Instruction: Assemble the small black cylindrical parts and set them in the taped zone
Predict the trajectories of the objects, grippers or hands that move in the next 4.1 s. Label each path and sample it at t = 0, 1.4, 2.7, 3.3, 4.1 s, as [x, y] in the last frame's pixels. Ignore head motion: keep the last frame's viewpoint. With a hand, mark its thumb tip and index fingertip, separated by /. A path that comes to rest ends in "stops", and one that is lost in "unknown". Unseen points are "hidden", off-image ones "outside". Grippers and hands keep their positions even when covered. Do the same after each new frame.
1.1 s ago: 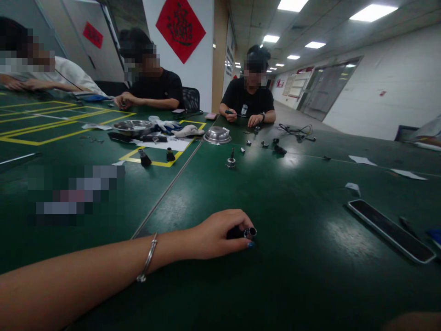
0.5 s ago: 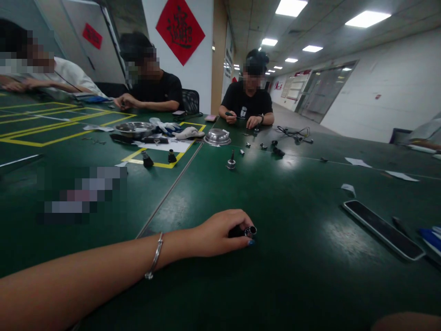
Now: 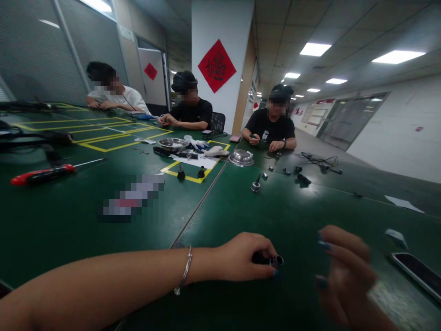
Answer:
small black cylindrical part: [269, 260] [264, 259] [259, 256] [263, 259] [199, 181]
left hand: [277, 277]/[279, 266] [273, 272]/[274, 268] [274, 273]/[287, 272] [275, 277]/[285, 275] [205, 181]/[201, 181]
right hand: [309, 272]/[298, 249] [278, 267]/[268, 259] [280, 276]/[262, 266] [276, 270]/[263, 253] [279, 265]/[265, 240]

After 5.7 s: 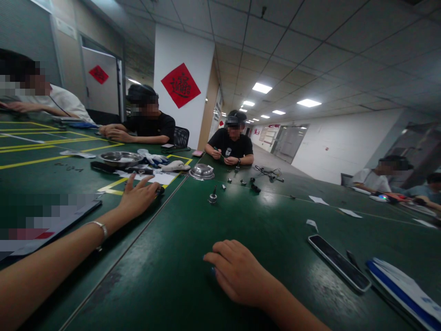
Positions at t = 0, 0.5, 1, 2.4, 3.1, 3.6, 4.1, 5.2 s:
small black cylindrical part: [161, 190] [160, 191] [174, 202] [212, 266] [205, 248] [204, 246] [208, 238] [219, 262]
left hand: [155, 192]/[158, 189] [153, 193]/[159, 192] [170, 203]/[173, 202] [210, 273]/[212, 273] [212, 249]/[216, 250] [212, 245]/[215, 249] [208, 238]/[210, 231] [214, 267]/[218, 264]
right hand: [217, 273]/[205, 260] [218, 273]/[206, 264] [219, 276]/[204, 266] [222, 274]/[209, 258] outside/[221, 312] outside/[212, 311] [212, 279]/[215, 264] [224, 270]/[216, 266]

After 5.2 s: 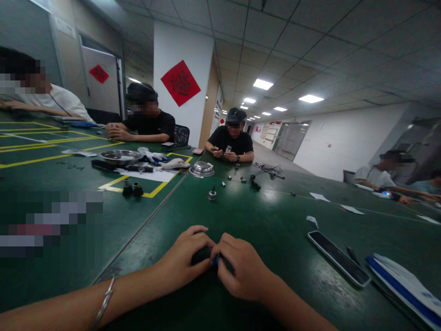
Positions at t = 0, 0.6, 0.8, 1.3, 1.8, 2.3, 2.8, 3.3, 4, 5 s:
small black cylindrical part: [214, 257] [200, 259] [200, 260] [200, 262] [201, 264] [202, 262] [199, 244] [159, 193] [148, 190] [149, 189]
left hand: [211, 262]/[215, 259] [212, 271]/[211, 265] [213, 273]/[212, 267] [212, 272]/[213, 269] [213, 272]/[211, 270] [210, 270]/[207, 267] [204, 250]/[205, 245] [159, 190]/[155, 188] [145, 186]/[137, 173] [161, 205]/[159, 203]
right hand: [221, 264]/[213, 261] [215, 267]/[210, 266] [215, 269]/[205, 265] [214, 269]/[208, 264] [214, 266]/[207, 262] [216, 266]/[207, 262] [217, 264]/[210, 248] [209, 275]/[201, 255] [209, 279]/[199, 263] [210, 281]/[200, 271]

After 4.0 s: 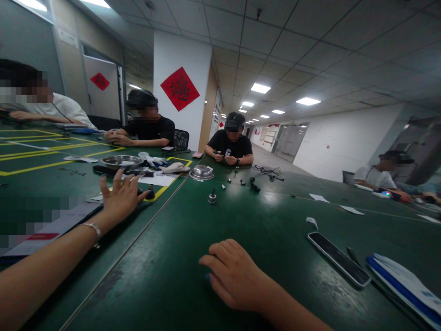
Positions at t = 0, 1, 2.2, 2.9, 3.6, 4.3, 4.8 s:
left hand: [147, 191]/[139, 178] [162, 209]/[160, 206] [205, 274]/[220, 247] [216, 282]/[220, 247] [216, 281]/[220, 244] [218, 283]/[223, 253] [217, 283]/[224, 260]
right hand: [210, 281]/[201, 265] [212, 282]/[201, 273] [213, 276]/[206, 266] [216, 276]/[208, 268] [215, 272]/[208, 265] [217, 275]/[209, 267] [216, 276]/[208, 266]

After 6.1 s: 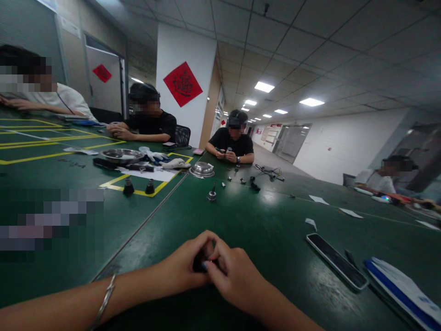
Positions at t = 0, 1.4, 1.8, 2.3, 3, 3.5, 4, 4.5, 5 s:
small black cylindrical part: [201, 262] [140, 192] stops
small black cylindrical part: [128, 188] hidden hidden [131, 190] [124, 204] [172, 217] [197, 246] [201, 255] [198, 254]
left hand: [213, 278]/[221, 253] [139, 193]/[144, 179] [131, 183]/[127, 170] [134, 185]/[135, 181] [128, 203]/[125, 201] [171, 218]/[177, 219] [197, 252]/[215, 232] [200, 262]/[216, 221] [205, 262]/[208, 216]
right hand: [209, 268]/[210, 265] [213, 255]/[207, 244] [214, 260]/[206, 247] [211, 269]/[201, 254] [208, 274]/[197, 260] [206, 277]/[196, 263] [206, 275]/[197, 255] [207, 268]/[202, 264] [214, 260]/[206, 259]

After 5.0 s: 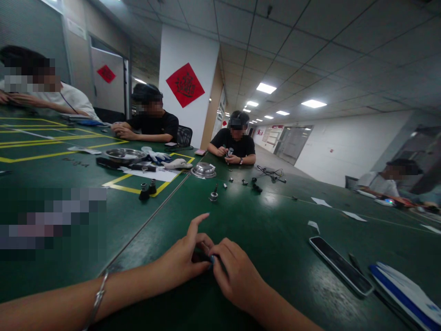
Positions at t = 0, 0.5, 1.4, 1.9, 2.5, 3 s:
left hand: [207, 264]/[211, 217] [210, 266]/[215, 222] [211, 270]/[217, 226] [211, 271]/[219, 230] [212, 271]/[222, 236] [211, 278]/[224, 238]
right hand: [217, 262]/[209, 261] [216, 269]/[207, 263] [214, 267]/[203, 256] [214, 269]/[205, 249] [215, 268]/[207, 254] [215, 269]/[206, 260]

